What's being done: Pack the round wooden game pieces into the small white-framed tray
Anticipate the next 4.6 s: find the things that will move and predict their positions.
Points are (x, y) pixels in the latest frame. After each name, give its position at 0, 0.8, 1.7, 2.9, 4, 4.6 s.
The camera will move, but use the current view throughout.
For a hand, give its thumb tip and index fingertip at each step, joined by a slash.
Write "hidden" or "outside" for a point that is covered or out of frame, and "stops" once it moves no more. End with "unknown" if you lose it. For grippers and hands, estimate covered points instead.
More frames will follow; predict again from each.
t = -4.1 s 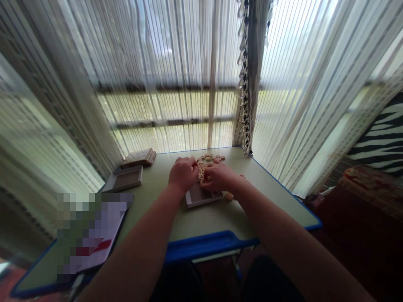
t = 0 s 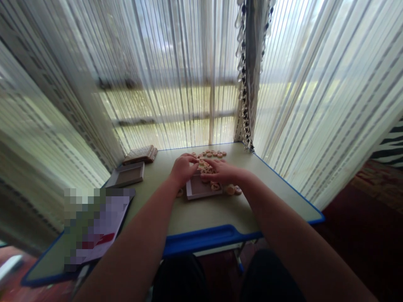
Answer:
round wooden game piece: hidden (202, 164) (198, 177) (202, 184) (206, 184) (206, 184)
left hand: (197, 162)/(199, 163) (203, 165)/(204, 161) (197, 183)/(199, 180) (200, 186)/(198, 184) (204, 187)/(198, 188) (195, 165)/(193, 166)
right hand: (204, 178)/(204, 158) (204, 165)/(206, 165) (212, 161)/(208, 162) (211, 187)/(204, 162) (215, 198)/(204, 165) (218, 165)/(216, 156)

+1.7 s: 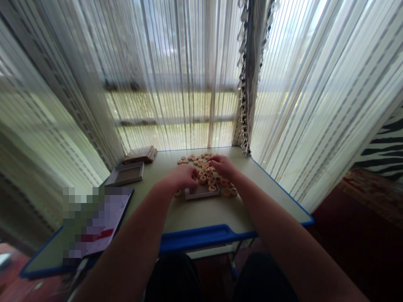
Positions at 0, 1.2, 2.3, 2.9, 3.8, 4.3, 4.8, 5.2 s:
round wooden game piece: (196, 179) (199, 186) (204, 185) stops
left hand: (195, 184)/(197, 182) (198, 188)/(196, 185) (202, 188)/(196, 190) (194, 166)/(192, 168) (194, 164)/(190, 170) (192, 168)/(193, 169) (192, 176)/(197, 172) (191, 177)/(199, 172)
right hand: (210, 164)/(206, 164) (208, 188)/(203, 164) (212, 199)/(203, 167) (216, 168)/(214, 159) (227, 171)/(231, 167) (225, 176)/(227, 172) (231, 180)/(232, 174) (227, 180)/(228, 174)

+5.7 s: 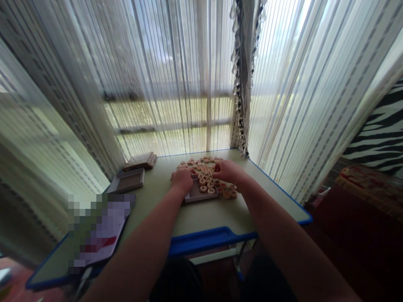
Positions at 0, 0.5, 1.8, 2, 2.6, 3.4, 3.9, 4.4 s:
round wooden game piece: (214, 170) (199, 176) (203, 169) (203, 168) hidden hidden hidden hidden
left hand: (188, 177)/(195, 174) (190, 175)/(194, 173) (202, 170)/(203, 170) (199, 168)/(201, 169) (197, 170)/(199, 170) (197, 170)/(199, 171) (197, 171)/(197, 172) (191, 168)/(188, 166)
right hand: (214, 175)/(216, 173) (203, 183)/(201, 178) (202, 175)/(205, 169) (203, 175)/(204, 169) (204, 190)/(204, 185) (204, 189)/(204, 185) (205, 179)/(205, 176) (234, 179)/(230, 177)

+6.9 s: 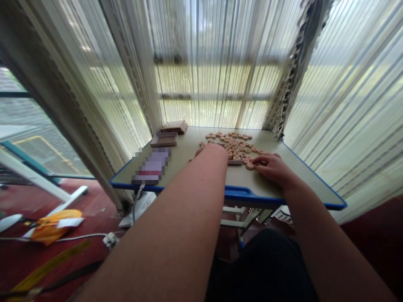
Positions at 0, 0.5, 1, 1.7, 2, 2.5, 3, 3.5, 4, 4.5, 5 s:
round wooden game piece: hidden hidden hidden hidden (228, 140) (227, 139) (222, 153) (224, 155) (225, 156) (230, 157) (232, 157)

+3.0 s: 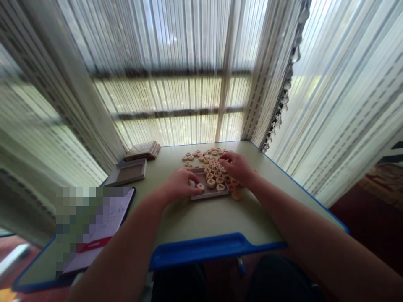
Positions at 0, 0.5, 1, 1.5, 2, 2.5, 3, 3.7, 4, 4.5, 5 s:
round wooden game piece: (200, 186) (203, 189) (204, 191) (211, 191) stops
left hand: (203, 190)/(200, 185) (204, 191)/(202, 190) (202, 193)/(203, 191) (209, 191)/(208, 190) (210, 189)/(208, 188) (212, 188)/(213, 187) (214, 191)/(212, 190) (214, 190)/(212, 190) (214, 190)/(212, 190) (213, 190)/(212, 190) (212, 185)/(210, 185)
right hand: (221, 160)/(219, 162) (225, 162)/(218, 166) (228, 173)/(223, 173) (227, 168)/(223, 168) (226, 167)/(225, 170) (229, 163)/(226, 165) (235, 163)/(235, 166) (234, 162)/(234, 160) (233, 163)/(232, 161) (234, 163)/(235, 160) (226, 162)/(226, 155)

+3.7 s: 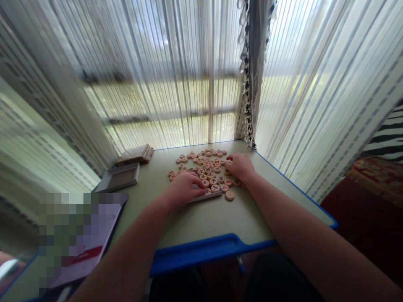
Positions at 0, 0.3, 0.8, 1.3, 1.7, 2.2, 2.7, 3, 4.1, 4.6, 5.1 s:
left hand: (207, 191)/(205, 192) (207, 191)/(206, 191) (206, 191)/(206, 191) (205, 186)/(204, 186) (190, 177)/(190, 167) (189, 175)/(188, 169) (189, 175)/(188, 173) (188, 175)/(188, 174) (173, 167)/(179, 162) (180, 164)/(184, 163) (179, 164)/(184, 161)
right hand: (227, 162)/(228, 160) (227, 163)/(226, 161) (227, 163)/(229, 160) (219, 162)/(219, 156) (209, 175)/(206, 168) (209, 192)/(203, 187) (209, 195)/(204, 189) (209, 195)/(203, 189) (216, 161)/(211, 161) (222, 164)/(216, 160) (220, 159)/(217, 157)

